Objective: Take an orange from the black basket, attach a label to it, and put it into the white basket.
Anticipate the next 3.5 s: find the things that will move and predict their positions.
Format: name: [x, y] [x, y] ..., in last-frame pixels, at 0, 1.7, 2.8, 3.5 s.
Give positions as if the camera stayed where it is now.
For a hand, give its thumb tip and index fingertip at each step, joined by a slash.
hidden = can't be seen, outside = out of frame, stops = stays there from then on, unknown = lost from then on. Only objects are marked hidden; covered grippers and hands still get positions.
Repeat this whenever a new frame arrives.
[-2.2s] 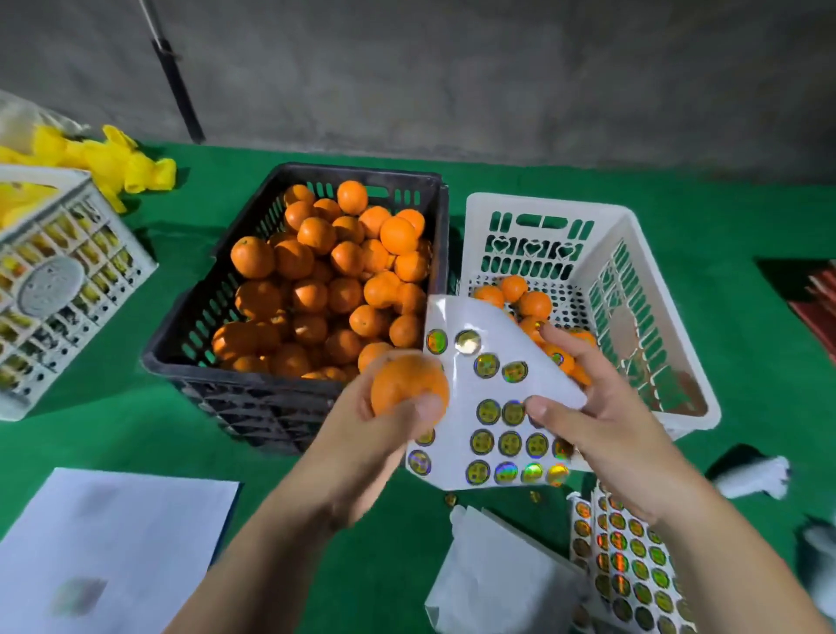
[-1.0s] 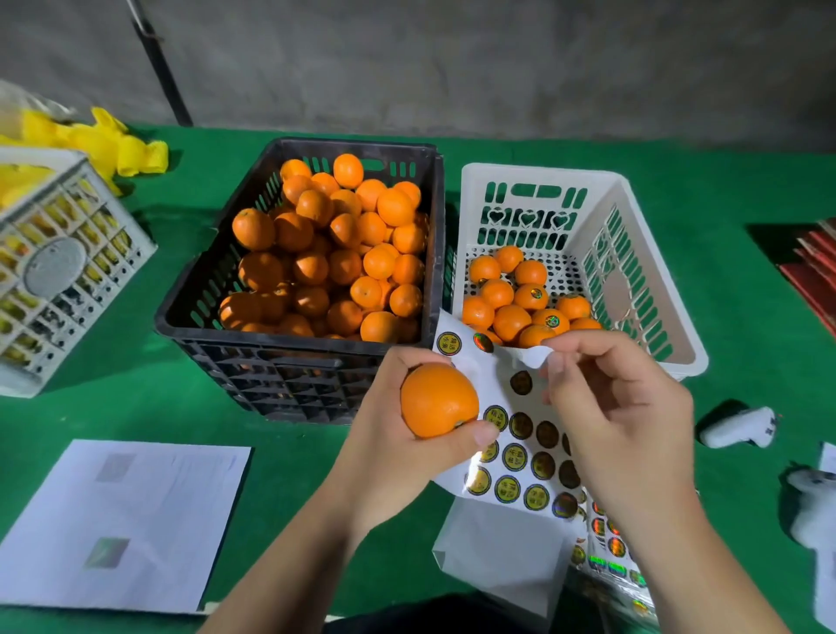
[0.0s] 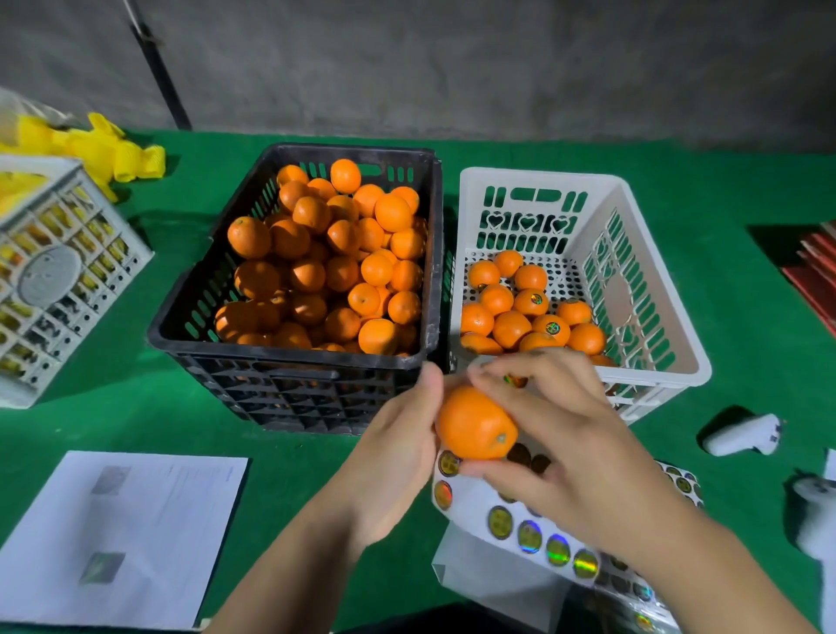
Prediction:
white sheet of round labels: [522, 516] [470, 325] [490, 393] [502, 435]
orange: hidden hidden [446, 382] [462, 396]
left hand: [441, 364]/[487, 372] [397, 338]/[386, 302] [450, 407]/[452, 348] [470, 421]/[461, 364]
right hand: [465, 466]/[472, 364] [516, 309]/[510, 309] [496, 386]/[494, 355] [511, 394]/[503, 374]

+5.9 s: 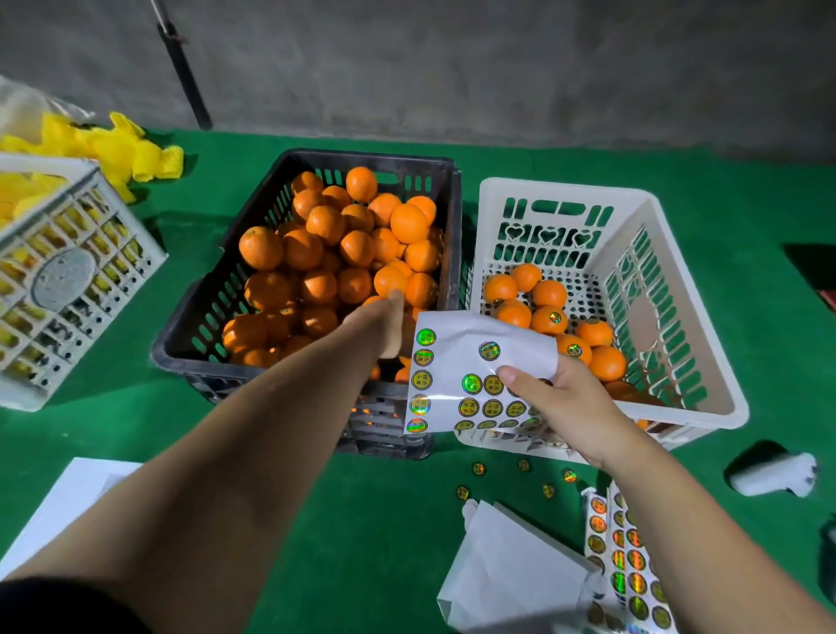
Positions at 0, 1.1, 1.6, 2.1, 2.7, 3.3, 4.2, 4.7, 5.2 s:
white sheet of round labels: [477, 373] [469, 483] [486, 493] [484, 456] [456, 394] [455, 396] [470, 424] [500, 336] [493, 351]
orange: hidden [410, 481] [399, 455] [408, 454] [449, 466] [456, 465] hidden hidden hidden
round holographic label: hidden [502, 431] [504, 430] [585, 399] [475, 479] hidden hidden hidden hidden
left hand: [407, 302]/[398, 319] [430, 508]/[430, 452] [413, 432]/[453, 398] [441, 475]/[427, 407] [503, 509]/[442, 430] [498, 509]/[448, 427] [419, 399]/[429, 382] [384, 351]/[392, 338] [376, 359]/[366, 350]
right hand: [505, 370]/[494, 342] [491, 439]/[481, 409] [512, 446]/[515, 428] [584, 399]/[592, 403] [477, 471]/[479, 476] [462, 477]/[476, 452] [564, 346]/[602, 307] [537, 346]/[526, 323] [525, 350]/[521, 321]

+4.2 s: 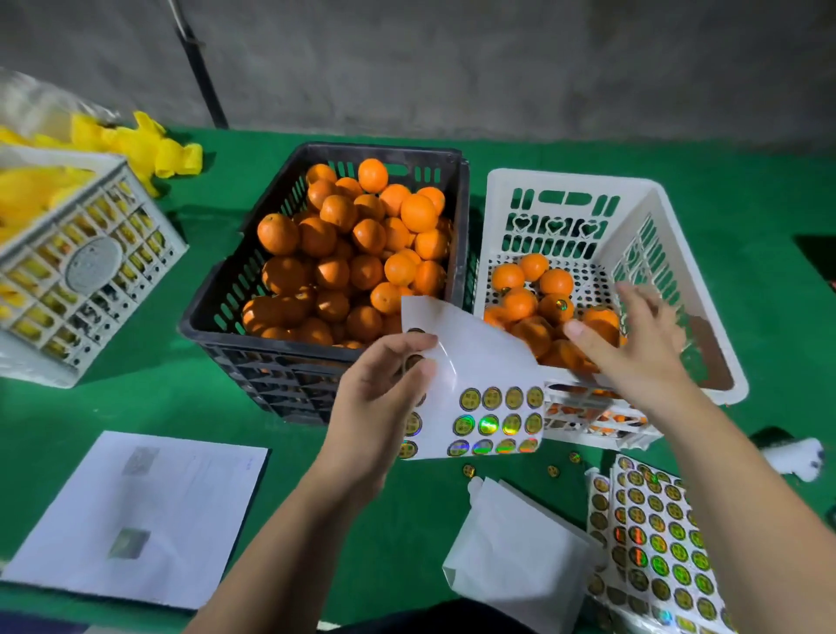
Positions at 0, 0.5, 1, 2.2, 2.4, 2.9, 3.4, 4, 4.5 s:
white sheet of round labels: [473, 386] [505, 313] [498, 327] [534, 381] [529, 406] [580, 483] [520, 349] [499, 349] [473, 381]
orange: hidden hidden hidden [459, 410] [481, 415] [486, 430] [481, 418] [479, 404] [546, 363]
round holographic label: hidden hidden hidden hidden hidden [568, 386] [504, 413] hidden hidden
left hand: [426, 363]/[435, 345] [394, 329]/[401, 317] [386, 338]/[377, 331] [503, 389]/[487, 409] [533, 435]/[531, 421] [538, 456]/[541, 401] [461, 381]/[479, 379] [466, 370]/[509, 379] [424, 372]/[433, 395]
right hand: [565, 320]/[604, 286] [540, 322]/[530, 301] [529, 325]/[524, 299] [587, 372]/[631, 334] [530, 399]/[520, 372] [585, 379]/[564, 375] [518, 432]/[511, 410] [479, 453]/[496, 369] [529, 402]/[557, 322]

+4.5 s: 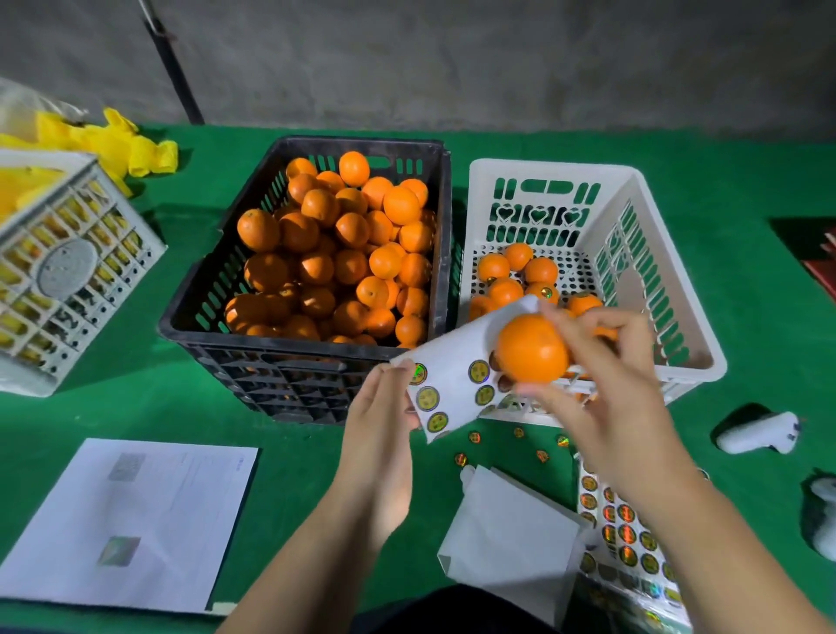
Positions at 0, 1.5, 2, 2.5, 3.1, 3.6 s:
white sheet of round labels: [460, 370] [512, 292] [517, 308] [530, 422] [544, 474] [498, 498]
orange: [532, 349] [639, 337] stops
orange: [385, 261] hidden [441, 310] [473, 403] [484, 426] [470, 403]
round holographic label: hidden hidden hidden hidden [538, 363] [483, 384]
right hand: [516, 388]/[541, 307] [546, 296]/[538, 281] [549, 337]/[544, 319] [510, 374]/[510, 335] [556, 356]/[544, 368] [519, 425]/[490, 369]

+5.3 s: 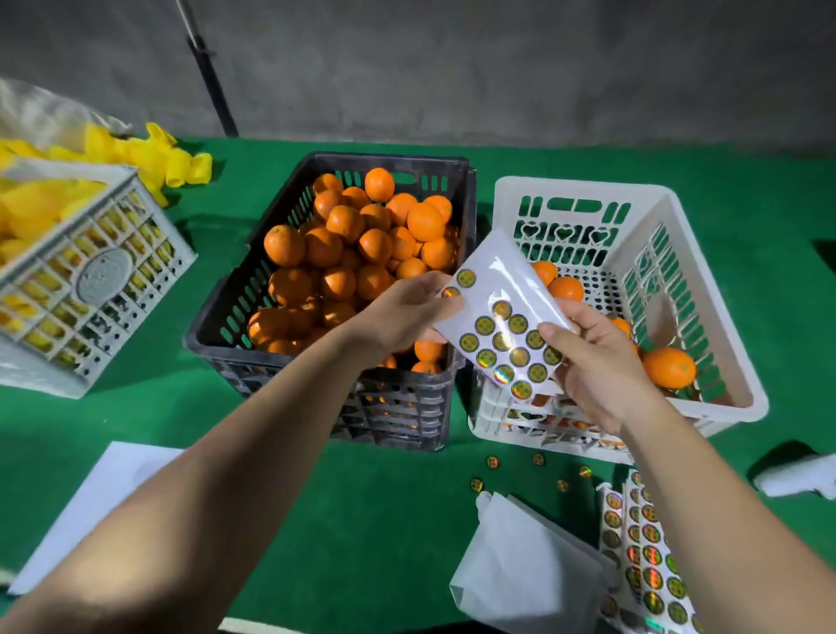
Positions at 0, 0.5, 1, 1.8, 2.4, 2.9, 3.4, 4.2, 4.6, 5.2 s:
white sheet of round labels: [500, 316] [495, 329] [496, 328] [507, 374] [486, 372] [498, 397] [471, 354] [473, 430] [450, 411] [518, 303]
orange: hidden hidden hidden [436, 377] [447, 444] [450, 446] [471, 431] [479, 458] [592, 364] hidden
round holographic label: hidden hidden hidden hidden [527, 403] [580, 390] [467, 442] hidden hidden hidden
right hand: [541, 333]/[535, 312] [533, 338]/[540, 310] [532, 334]/[539, 309] [540, 368]/[550, 349] [524, 424]/[523, 411] [574, 396]/[576, 398] [469, 484]/[469, 437] [482, 505]/[473, 410] [570, 349]/[584, 328] [541, 331]/[535, 305]

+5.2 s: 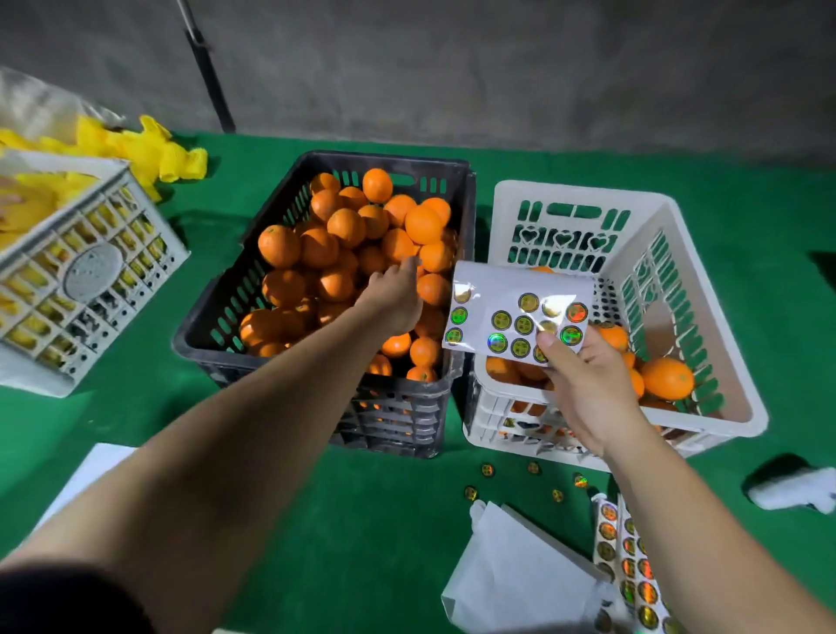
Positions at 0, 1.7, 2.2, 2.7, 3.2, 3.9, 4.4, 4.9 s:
white sheet of round labels: [517, 311] [500, 375] [497, 377] [489, 378] [488, 370] [474, 387] [486, 436] [487, 332]
orange: hidden [436, 398] [442, 420] [450, 449] [475, 459] [468, 455] [547, 399] [587, 288]
left hand: [413, 290]/[420, 259] [436, 458]/[448, 372] unknown
right hand: [540, 341]/[534, 313] [515, 419]/[551, 349] [540, 418]/[521, 397] [536, 445]/[520, 425] [550, 421]/[540, 394] [524, 500]/[488, 417] [544, 451]/[559, 335] [551, 333]/[524, 337]

